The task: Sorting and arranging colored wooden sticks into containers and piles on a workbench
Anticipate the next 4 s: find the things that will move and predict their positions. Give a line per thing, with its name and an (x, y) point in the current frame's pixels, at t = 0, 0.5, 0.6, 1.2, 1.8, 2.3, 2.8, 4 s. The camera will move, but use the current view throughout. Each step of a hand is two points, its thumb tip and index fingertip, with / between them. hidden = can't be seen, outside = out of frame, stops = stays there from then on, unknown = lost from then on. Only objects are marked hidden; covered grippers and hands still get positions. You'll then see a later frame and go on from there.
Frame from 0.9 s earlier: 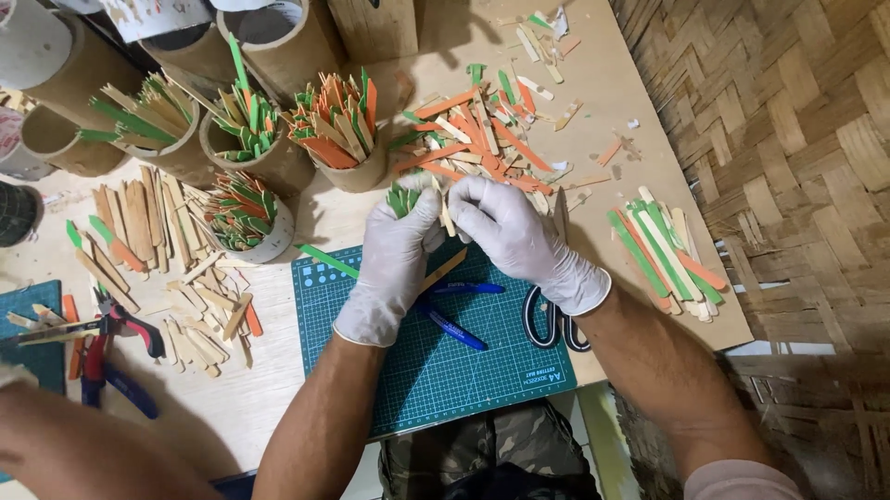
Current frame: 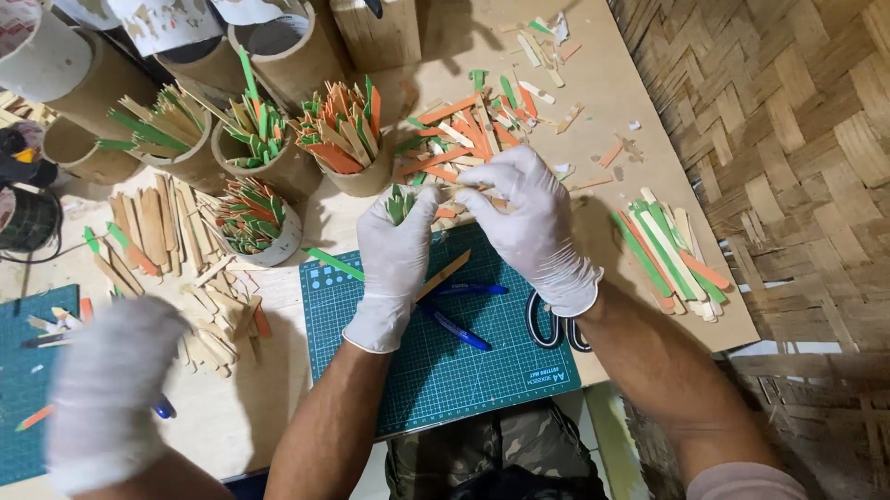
bundle of short green and plain wooden sticks: (399, 207) (414, 211) (415, 212) (428, 214) (417, 214) (398, 207) (417, 212) (401, 218)
left hand: (440, 193)/(430, 207) (450, 197)/(446, 214) (449, 198)/(446, 216) (458, 203)/(456, 205) (446, 200)/(450, 208) (435, 192)/(433, 208) (450, 196)/(447, 211) (431, 191)/(428, 217)
right hand: (461, 190)/(460, 174) (460, 194)/(459, 193) (461, 194)/(454, 196) (468, 206)/(453, 169) (465, 199)/(436, 153) (456, 195)/(453, 146) (465, 194)/(452, 148) (443, 184)/(414, 146)

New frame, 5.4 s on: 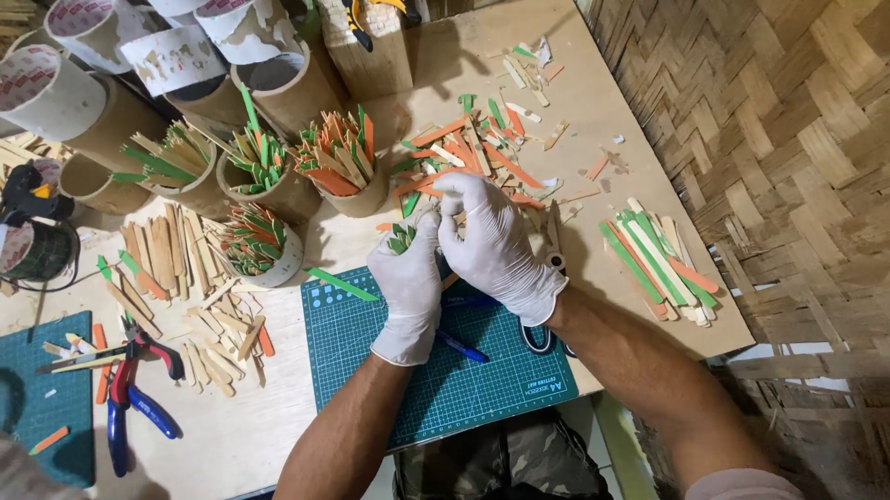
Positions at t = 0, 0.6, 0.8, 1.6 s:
bundle of short green and plain wooden sticks: (400, 240) (375, 232) (368, 232) hidden
left hand: (433, 218)/(430, 228) (405, 208)/(405, 231) (402, 209)/(401, 223) (443, 201)/(476, 231)
right hand: (451, 212)/(438, 180) (444, 214)/(441, 196) (445, 208)/(443, 206) (460, 238)/(445, 220)

